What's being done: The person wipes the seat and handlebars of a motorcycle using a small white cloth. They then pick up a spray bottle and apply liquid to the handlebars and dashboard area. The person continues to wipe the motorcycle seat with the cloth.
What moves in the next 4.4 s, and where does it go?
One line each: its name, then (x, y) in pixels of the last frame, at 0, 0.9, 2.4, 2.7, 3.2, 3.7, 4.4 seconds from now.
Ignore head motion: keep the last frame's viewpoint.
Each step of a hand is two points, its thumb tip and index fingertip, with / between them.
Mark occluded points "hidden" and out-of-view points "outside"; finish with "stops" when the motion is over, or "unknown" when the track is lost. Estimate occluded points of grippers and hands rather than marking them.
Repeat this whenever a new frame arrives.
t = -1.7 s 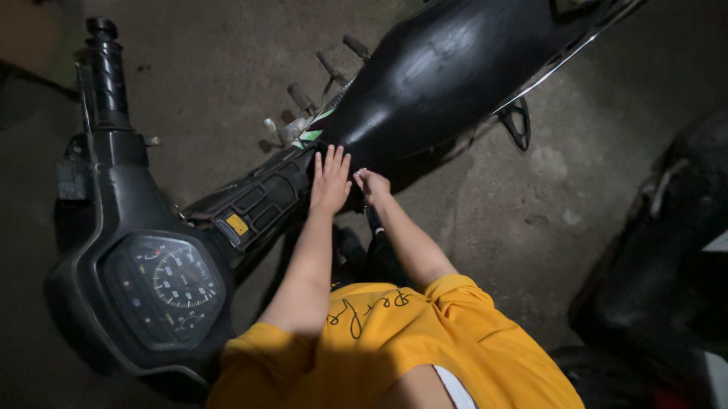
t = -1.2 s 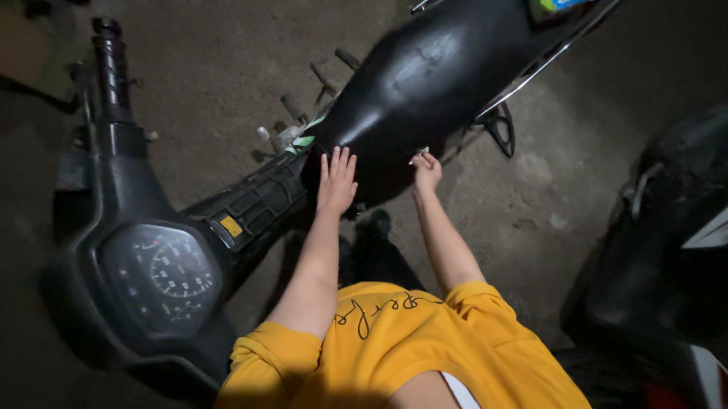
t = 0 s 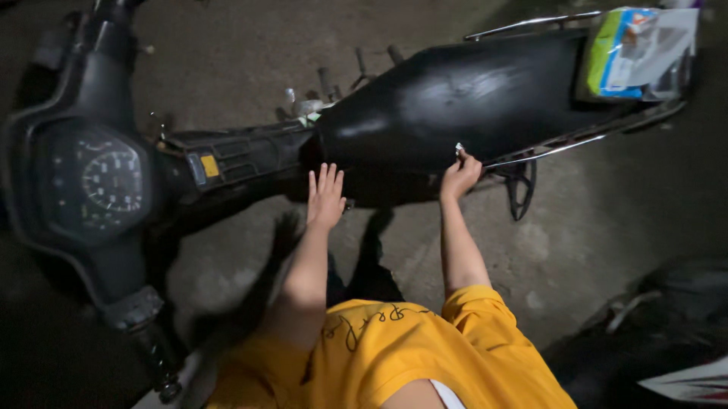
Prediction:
small white cloth: (460, 151) (376, 155) (343, 131) (331, 150) (323, 148) (335, 140) (352, 129)
left hand: (344, 199)/(340, 171) (292, 220)/(283, 192) (295, 224)/(289, 197) (293, 224)/(286, 198) (292, 224)/(284, 198) (287, 227)/(278, 201) (298, 226)/(291, 199)
right hand: (459, 158)/(460, 152) (372, 166)/(375, 161) (354, 146)/(350, 129) (334, 160)/(336, 158) (334, 164)/(328, 152) (339, 169)/(340, 170) (361, 143)/(358, 129)

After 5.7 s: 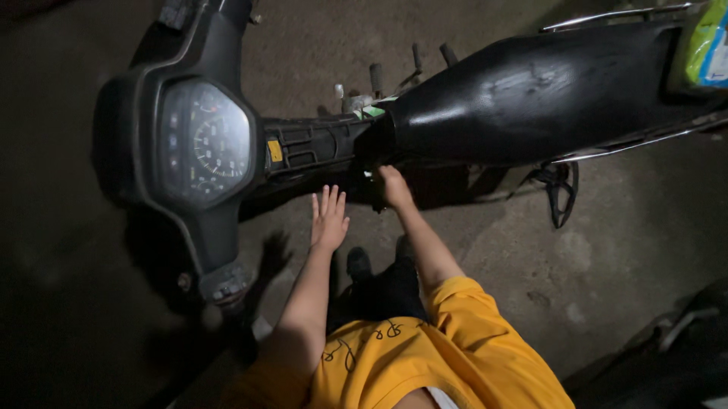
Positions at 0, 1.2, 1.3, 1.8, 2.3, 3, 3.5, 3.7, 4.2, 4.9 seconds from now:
small white cloth: (370, 174) (459, 157) (466, 158) (534, 156) (580, 170) (538, 183) (509, 176) (515, 180) (559, 163) (636, 155)
left hand: (348, 219)/(342, 192) (435, 169)/(435, 159) (446, 173)/(448, 161) (513, 165)/(516, 159) (562, 172)/(559, 158) (526, 178)/(526, 170) (495, 180)/(494, 173) (500, 185)/(502, 178) (542, 167)/(544, 163) (616, 160)/(598, 159)
right hand: (382, 173)/(379, 169) (460, 163)/(465, 153) (465, 165)/(469, 155) (534, 175)/(539, 160) (598, 188)/(600, 178) (563, 194)/(568, 186) (512, 190)/(512, 181) (516, 191)/(512, 185) (562, 177)/(559, 169) (647, 170)/(637, 163)

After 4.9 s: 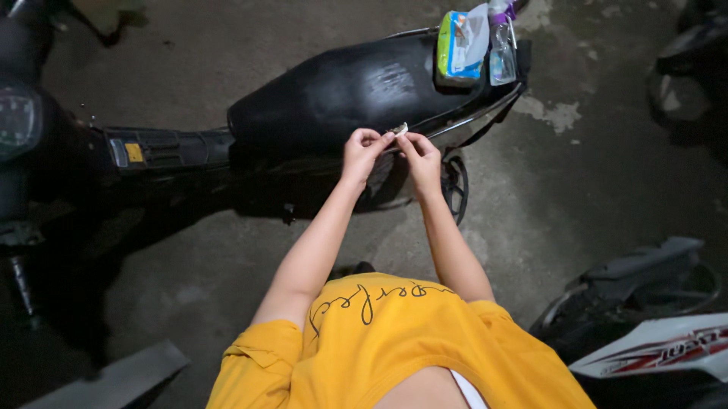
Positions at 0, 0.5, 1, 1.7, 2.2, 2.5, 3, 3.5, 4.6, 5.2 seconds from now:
small white cloth: (399, 131) (395, 132) (386, 136) (390, 144) (377, 157) (351, 164) (277, 188) (235, 199) (273, 178) (385, 159)
left hand: (389, 136)/(381, 137) (383, 134)/(388, 133) (382, 136)/(384, 138) (388, 147)/(387, 144) (376, 155)/(368, 155) (348, 161)/(341, 160) (280, 191)/(263, 181) (238, 203)/(233, 201) (270, 182)/(265, 181) (384, 164)/(378, 161)
right hand: (402, 139)/(399, 136) (392, 139)/(395, 135) (384, 145)/(390, 140) (395, 146)/(390, 139) (382, 155)/(379, 154) (354, 158)/(346, 159) (282, 185)/(279, 188) (239, 195)/(238, 194) (282, 176)/(281, 176) (390, 162)/(387, 163)

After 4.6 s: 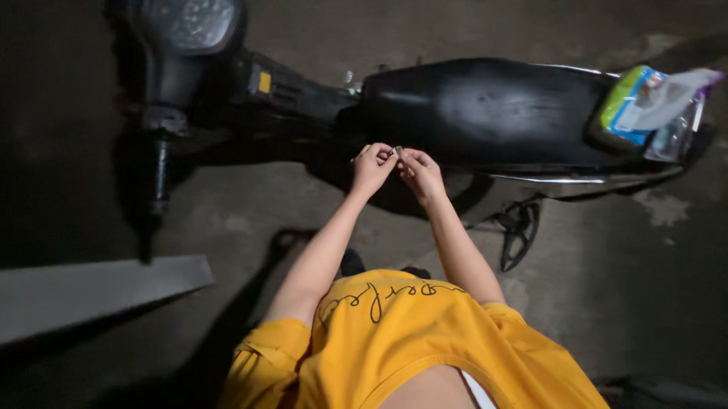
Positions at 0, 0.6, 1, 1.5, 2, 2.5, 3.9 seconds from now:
small white cloth: (397, 151) (511, 178) (538, 199) (551, 187) (592, 181) (601, 159) (564, 162)
left hand: (395, 155)/(390, 151) (509, 183)/(503, 178) (537, 202)/(530, 195) (523, 178)/(519, 170) (521, 168)/(522, 155) (537, 160)/(536, 148) (507, 154)/(506, 143)
right hand: (406, 153)/(403, 152) (516, 184)/(509, 182) (544, 206)/(537, 201) (550, 193)/(549, 188) (593, 182)/(594, 179) (605, 161)/(606, 160) (562, 158)/(561, 161)

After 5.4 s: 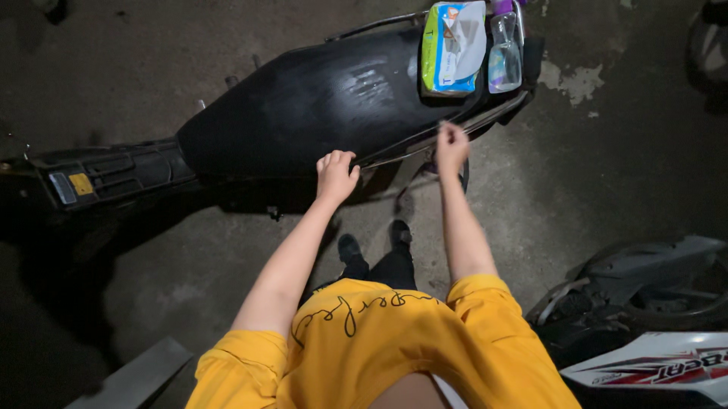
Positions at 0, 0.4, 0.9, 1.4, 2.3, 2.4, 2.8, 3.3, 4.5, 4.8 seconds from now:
small white cloth: (442, 126) (457, 114) (390, 140) (422, 131) (418, 136) (409, 140) (370, 155) (410, 144) (394, 129) (377, 141)
left hand: (357, 167)/(353, 156) (360, 164)/(356, 153) (360, 158)/(357, 146) (361, 161)/(358, 149) (330, 170)/(325, 158) (330, 171)/(326, 159) (334, 170)/(329, 158) (354, 164)/(351, 152) (332, 171)/(326, 159) (342, 166)/(338, 154)
right hand: (444, 126)/(446, 122) (454, 117)/(458, 112) (392, 140)/(392, 136) (428, 137)/(424, 134) (414, 136)/(418, 135) (405, 138)/(409, 138) (372, 154)/(373, 154) (415, 150)/(413, 149) (392, 138)/(393, 133) (378, 145)/(379, 141)

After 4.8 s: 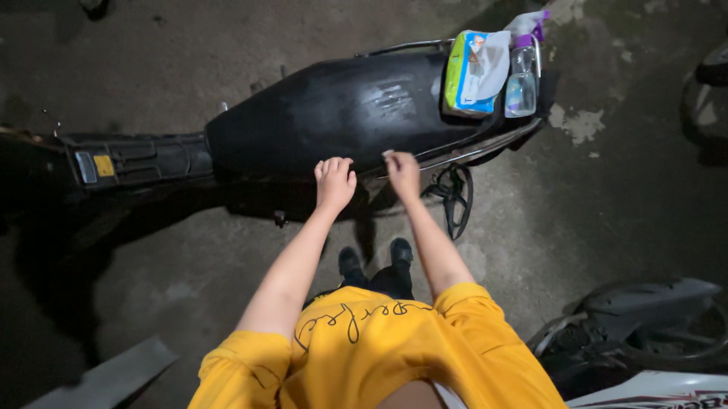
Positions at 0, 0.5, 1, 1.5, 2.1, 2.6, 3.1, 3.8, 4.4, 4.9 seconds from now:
small white cloth: (388, 155) (448, 127) (367, 151) (437, 151) (397, 159) (344, 162) (363, 124) (367, 173) (423, 127) (451, 116)
left hand: (353, 174)/(350, 162) (341, 179)/(338, 167) (335, 179)/(331, 167) (339, 185)/(335, 173) (316, 193)/(311, 182) (302, 193)/(296, 183) (304, 197)/(296, 187) (332, 180)/(325, 170) (425, 134)/(414, 120) (452, 120)/(449, 112)
right hand: (389, 158)/(390, 155) (445, 130)/(448, 125) (371, 162)/(367, 154) (436, 148)/(439, 145) (392, 158)/(396, 157) (348, 166)/(346, 165) (365, 127)/(367, 124) (371, 172)/(370, 168) (430, 130)/(426, 123) (453, 123)/(451, 117)

